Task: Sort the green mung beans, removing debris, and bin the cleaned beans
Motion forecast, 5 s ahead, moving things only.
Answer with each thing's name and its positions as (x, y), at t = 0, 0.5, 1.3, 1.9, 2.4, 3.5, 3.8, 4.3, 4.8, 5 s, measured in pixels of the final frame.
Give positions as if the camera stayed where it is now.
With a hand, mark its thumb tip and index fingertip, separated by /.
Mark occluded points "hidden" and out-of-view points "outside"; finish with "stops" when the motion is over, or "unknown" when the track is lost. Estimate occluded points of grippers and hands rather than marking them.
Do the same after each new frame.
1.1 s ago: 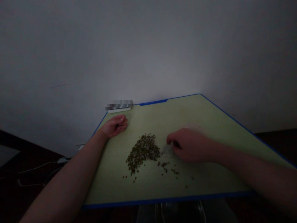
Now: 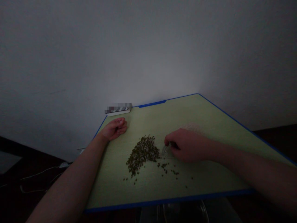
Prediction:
clear plastic protractor: (168, 152) (168, 147) (168, 147) (168, 147) (167, 148) (165, 155) (163, 156) (163, 159) stops
right hand: (175, 147)/(167, 148) (174, 145)/(168, 143) (174, 143)/(168, 142) (173, 145)/(167, 144) (173, 145)/(166, 143) (170, 151)/(163, 153) (168, 152)/(162, 154) (169, 155)/(159, 156) (168, 154)/(159, 155) (168, 157)/(159, 158)

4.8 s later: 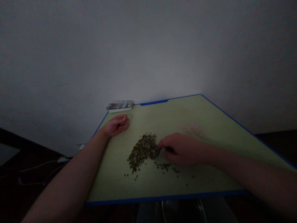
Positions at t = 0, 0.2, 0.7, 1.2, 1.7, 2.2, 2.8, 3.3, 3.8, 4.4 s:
clear plastic protractor: (164, 157) (163, 159) (164, 156) (163, 154) (163, 157) (167, 152) (174, 142) (174, 137) (173, 140) (173, 146)
right hand: (169, 153)/(160, 153) (169, 155)/(159, 156) (169, 152)/(163, 155) (166, 151)/(160, 152) (167, 154)/(160, 156) (172, 150)/(164, 150) (179, 139)/(173, 138) (179, 134)/(173, 133) (177, 137)/(170, 135) (179, 143)/(173, 142)

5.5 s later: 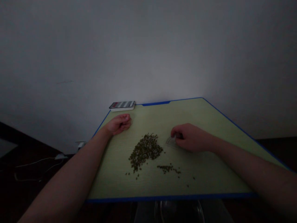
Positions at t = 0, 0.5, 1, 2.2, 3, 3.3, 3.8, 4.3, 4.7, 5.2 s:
clear plastic protractor: (173, 143) (170, 143) (179, 135) (174, 140) (173, 138) (169, 137) (175, 128) (185, 114) (175, 114) (181, 127)
right hand: (179, 141)/(172, 139) (176, 141)/(170, 139) (185, 134)/(179, 133) (177, 139)/(169, 135) (175, 135)/(167, 132) (170, 133)/(165, 129) (175, 124)/(171, 121) (182, 113)/(180, 111) (174, 113)/(170, 111) (180, 125)/(176, 122)

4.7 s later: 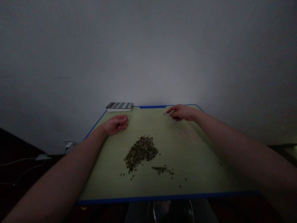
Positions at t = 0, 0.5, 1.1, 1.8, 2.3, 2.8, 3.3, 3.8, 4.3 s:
clear plastic protractor: (170, 118) (175, 131) (179, 133) (176, 134) (171, 131) (171, 128) (157, 127) (161, 134) (166, 144)
right hand: (169, 117)/(166, 115) (175, 129)/(170, 126) (182, 131)/(176, 127) (178, 131)/(172, 128) (173, 129)/(166, 127) (173, 125)/(168, 122) (158, 125)/(152, 124) (164, 132)/(157, 131) (168, 141)/(160, 141)

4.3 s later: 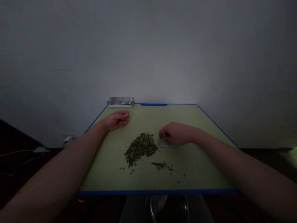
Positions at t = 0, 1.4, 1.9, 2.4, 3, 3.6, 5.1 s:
clear plastic protractor: (166, 141) (160, 155) (141, 168) (121, 182) (122, 175) (126, 175) (134, 167)
pile of green mung beans: (141, 147) (141, 147) (141, 147) (141, 147) (143, 153) (146, 154) (138, 156)
right hand: (168, 139)/(159, 139) (160, 150)/(151, 152) unknown

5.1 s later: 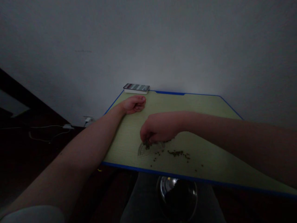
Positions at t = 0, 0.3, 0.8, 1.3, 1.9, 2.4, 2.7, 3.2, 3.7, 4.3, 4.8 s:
clear plastic protractor: (150, 149) (151, 150) (153, 149) (155, 149) (159, 149) (159, 148) (162, 147) (169, 144) (171, 139) (166, 143) (163, 149)
pile of green mung beans: (153, 141) (152, 142) (151, 142) (148, 140) (148, 137) (148, 137) (149, 136) (153, 134) stops
right hand: (153, 142)/(146, 145) (152, 143)/(146, 147) (153, 142)/(147, 147) (157, 142)/(150, 146) (161, 142)/(153, 147) (160, 140)/(152, 145) (163, 140)/(157, 146) (171, 137)/(165, 142) (171, 134)/(164, 138) (166, 138)/(160, 141) (164, 141)/(156, 147)

